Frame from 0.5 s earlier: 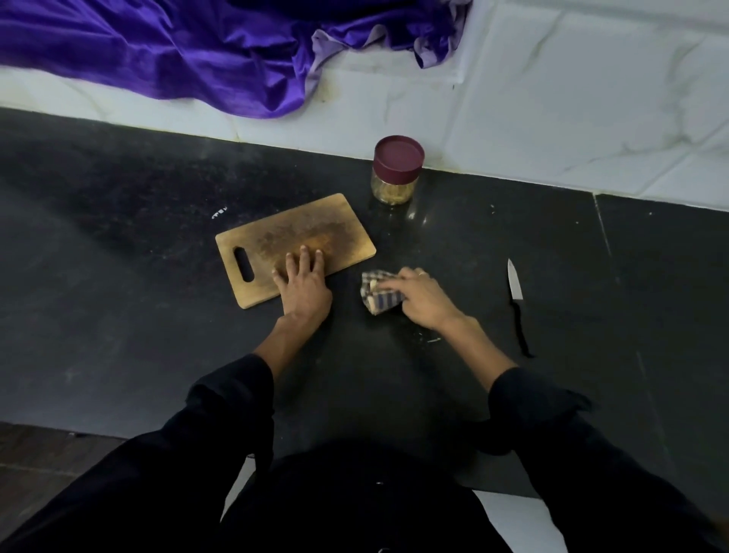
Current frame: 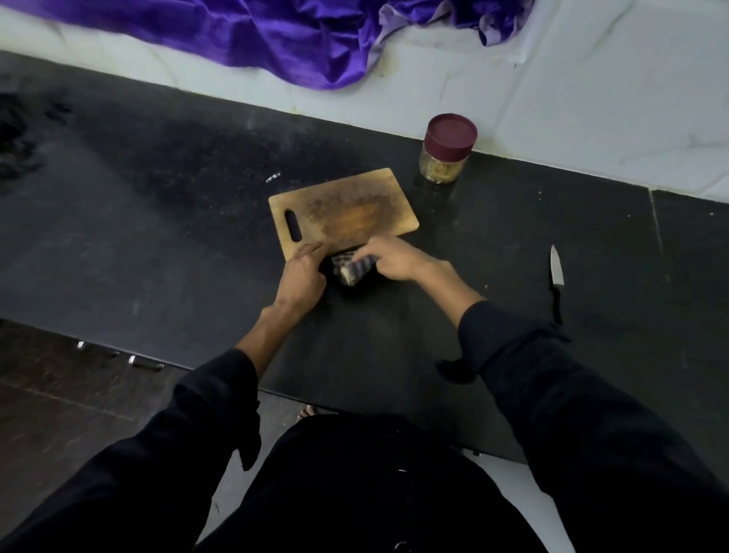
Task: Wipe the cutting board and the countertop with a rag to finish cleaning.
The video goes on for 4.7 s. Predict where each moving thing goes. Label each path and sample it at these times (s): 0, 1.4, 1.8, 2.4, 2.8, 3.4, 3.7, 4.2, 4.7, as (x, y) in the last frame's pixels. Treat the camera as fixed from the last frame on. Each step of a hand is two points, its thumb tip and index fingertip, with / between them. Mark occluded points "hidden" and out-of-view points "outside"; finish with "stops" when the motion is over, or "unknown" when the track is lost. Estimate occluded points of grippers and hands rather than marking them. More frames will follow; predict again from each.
checkered rag: (353, 268) (475, 324) (586, 445) (630, 472) (570, 333) (570, 234) (561, 188) (557, 189) (555, 191)
left hand: (308, 277)/(326, 245) (435, 308)/(458, 293) (494, 344)/(518, 339) (532, 369)/(558, 368) (487, 309)/(509, 298) (487, 239)/(505, 216) (498, 211)/(514, 187) (505, 214)/(520, 193) (416, 241)/(422, 209)
right hand: (387, 258)/(357, 265) (513, 329)/(485, 324) (613, 455)/(587, 446) (674, 457)/(638, 443) (595, 335)/(575, 324) (584, 228)/(582, 221) (574, 188)/(570, 178) (582, 209)/(575, 202) (476, 217)/(485, 192)

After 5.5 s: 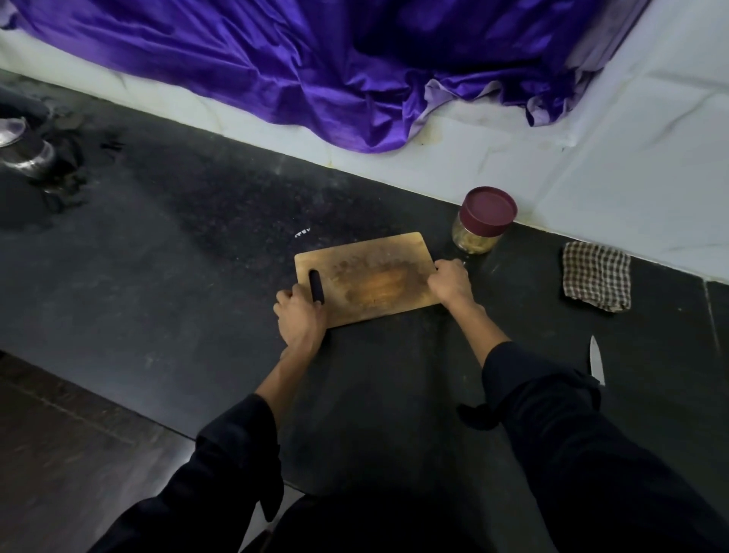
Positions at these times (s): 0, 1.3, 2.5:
wooden cutting board: (369, 278) (455, 319) (458, 321)
black-handled knife: (599, 382) (599, 382) (553, 346)
left hand: (315, 301)/(303, 298) (389, 307)/(386, 299) (469, 347)/(487, 320)
right hand: (437, 279)/(434, 280) (518, 364)/(508, 354) (547, 360)/(567, 360)

